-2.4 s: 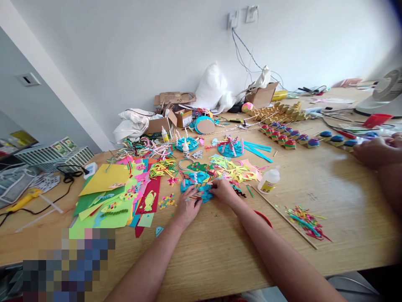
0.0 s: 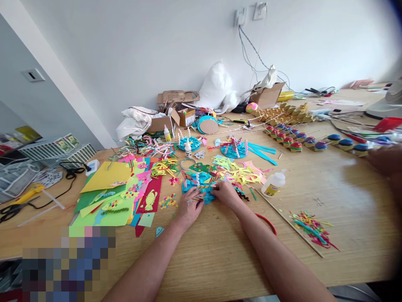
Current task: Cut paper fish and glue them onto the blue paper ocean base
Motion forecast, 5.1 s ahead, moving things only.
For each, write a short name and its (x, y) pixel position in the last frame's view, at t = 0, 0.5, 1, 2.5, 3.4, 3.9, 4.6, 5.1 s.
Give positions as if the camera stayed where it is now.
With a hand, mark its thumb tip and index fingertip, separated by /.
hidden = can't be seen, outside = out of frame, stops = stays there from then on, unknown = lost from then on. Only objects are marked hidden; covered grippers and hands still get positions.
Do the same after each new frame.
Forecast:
right hand: (213, 192)/(213, 195) (212, 193)/(213, 194) (213, 192)/(212, 194) (214, 192)/(213, 191) (213, 191)/(212, 193) (209, 190)/(209, 186) (210, 189)/(210, 190) (211, 192)/(212, 194)

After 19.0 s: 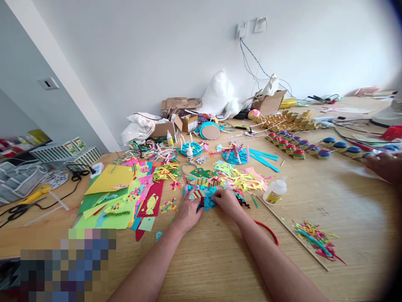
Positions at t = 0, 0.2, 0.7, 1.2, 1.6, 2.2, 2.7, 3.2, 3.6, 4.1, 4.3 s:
right hand: (213, 198)/(214, 202) (213, 198)/(214, 201) (214, 199)/(215, 202) (214, 199)/(214, 201) (214, 199)/(213, 199) (210, 195)/(210, 192) (214, 196)/(216, 198) (215, 196)/(218, 200) (215, 196)/(217, 200) (213, 195)/(214, 197) (212, 195)/(213, 197)

